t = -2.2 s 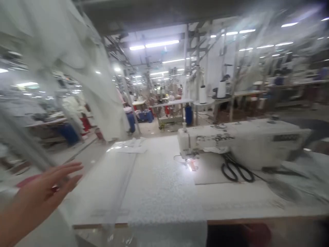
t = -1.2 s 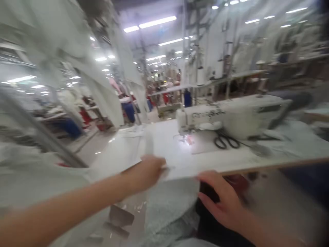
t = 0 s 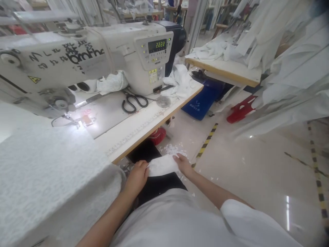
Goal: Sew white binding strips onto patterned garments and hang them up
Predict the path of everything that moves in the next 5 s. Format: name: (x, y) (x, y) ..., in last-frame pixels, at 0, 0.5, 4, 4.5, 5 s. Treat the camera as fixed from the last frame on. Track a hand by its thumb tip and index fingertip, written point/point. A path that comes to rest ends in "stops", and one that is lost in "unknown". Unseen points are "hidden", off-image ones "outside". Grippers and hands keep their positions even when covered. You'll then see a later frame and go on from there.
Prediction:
leopard-patterned white garment: (54, 175) (54, 175) (48, 193) (39, 189) (29, 189)
white binding strip: (162, 165) (157, 165) (99, 169) (90, 163) (91, 167)
left hand: (148, 168)/(150, 168) (145, 169)/(138, 155) (77, 146)/(79, 136) (73, 144)/(76, 133) (79, 154)/(80, 145)
right hand: (171, 156)/(170, 158) (171, 148)/(178, 153) (112, 191)/(120, 198) unknown

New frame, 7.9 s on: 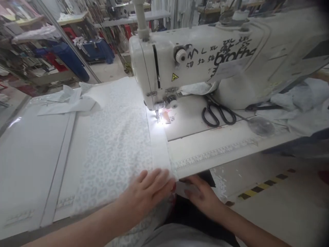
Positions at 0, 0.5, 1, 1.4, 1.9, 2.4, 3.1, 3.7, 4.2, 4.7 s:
leopard-patterned white garment: (121, 151) (123, 154) (126, 158) (125, 158) (125, 157) (121, 164) (114, 143) (113, 116) (109, 108) (119, 142)
white binding strip: (159, 148) (165, 165) (170, 171) (170, 171) (172, 169) (171, 181) (157, 140) (146, 114) (140, 99) (108, 95)
left hand: (159, 195)/(175, 181) (153, 211)/(172, 204) (179, 232)/(188, 230) (181, 238)/(191, 233) (181, 235)/(190, 231) (162, 176)/(166, 165) (158, 159)/(165, 146) (154, 144)/(159, 135) (151, 129)/(157, 123) (119, 148)/(110, 143)
right hand: (186, 193)/(178, 184) (182, 215)/(181, 219) (190, 232)/(194, 241) (191, 230)/(194, 240) (200, 219)/(197, 224) (199, 239)/outside (174, 170)/(169, 179) (164, 132)/(162, 139) (162, 127)/(158, 125) (170, 123)/(165, 117)

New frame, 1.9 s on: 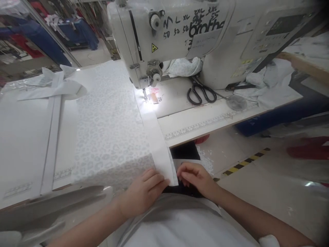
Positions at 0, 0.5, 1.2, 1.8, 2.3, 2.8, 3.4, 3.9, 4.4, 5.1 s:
leopard-patterned white garment: (113, 130) (109, 134) (101, 118) (98, 95) (93, 87) (107, 121) (117, 143) (122, 137) (123, 138) (120, 140)
white binding strip: (158, 141) (155, 147) (143, 116) (132, 94) (125, 79) (91, 74) (98, 109) stops
left hand: (164, 187)/(172, 183) (148, 144)/(151, 136) (144, 132)/(150, 121) (141, 121)/(146, 114) (138, 108)/(143, 103) (107, 125)/(99, 123) (143, 117)/(145, 107) stops
right hand: (180, 175)/(177, 179) (176, 183)/(171, 190) (158, 139)/(154, 146) (150, 109)/(149, 116) (148, 106)/(144, 105) (155, 101)/(150, 96) (149, 114)/(147, 109) (148, 112)/(144, 107) (148, 114)/(145, 105) (150, 116)/(147, 109)

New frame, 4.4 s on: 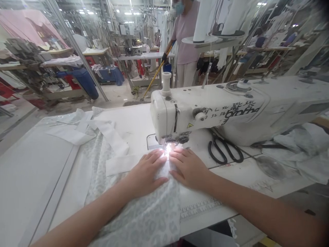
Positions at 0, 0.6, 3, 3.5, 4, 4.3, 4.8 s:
leopard-patterned white garment: (141, 206) (137, 209) outside outside outside outside outside
white binding strip: (122, 162) (122, 160) (133, 226) (138, 228) (137, 216) (136, 213) (137, 218)
black scissors: (223, 148) (223, 148) outside outside outside outside outside
left hand: (167, 179)/(170, 159) (165, 178)/(170, 162) outside outside outside outside outside
right hand: (171, 171)/(168, 159) (174, 175)/(171, 164) outside outside outside outside outside

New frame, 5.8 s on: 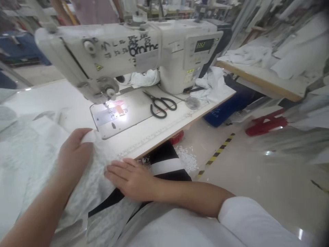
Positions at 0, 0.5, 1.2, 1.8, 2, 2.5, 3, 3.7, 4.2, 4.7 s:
leopard-patterned white garment: (57, 168) (37, 186) (52, 214) (93, 207) (107, 210) (125, 236) (127, 242) outside (63, 212) (85, 183)
white binding strip: (57, 132) (61, 150) (82, 162) (110, 178) (112, 184) hidden hidden hidden hidden hidden
left hand: (92, 146)/(96, 135) (119, 180)/(123, 174) (113, 187)/(115, 181) (107, 209)/(118, 215) (115, 206)/(123, 210) unknown
right hand: (119, 184)/(106, 177) (124, 173)/(121, 175) (117, 191)/(121, 193) (134, 178)/(147, 184) (135, 181)/(141, 184) (138, 164)/(134, 167) (155, 197)/(158, 199) (115, 228)/(124, 229) (99, 233)/(101, 209) (115, 195)/(114, 186)

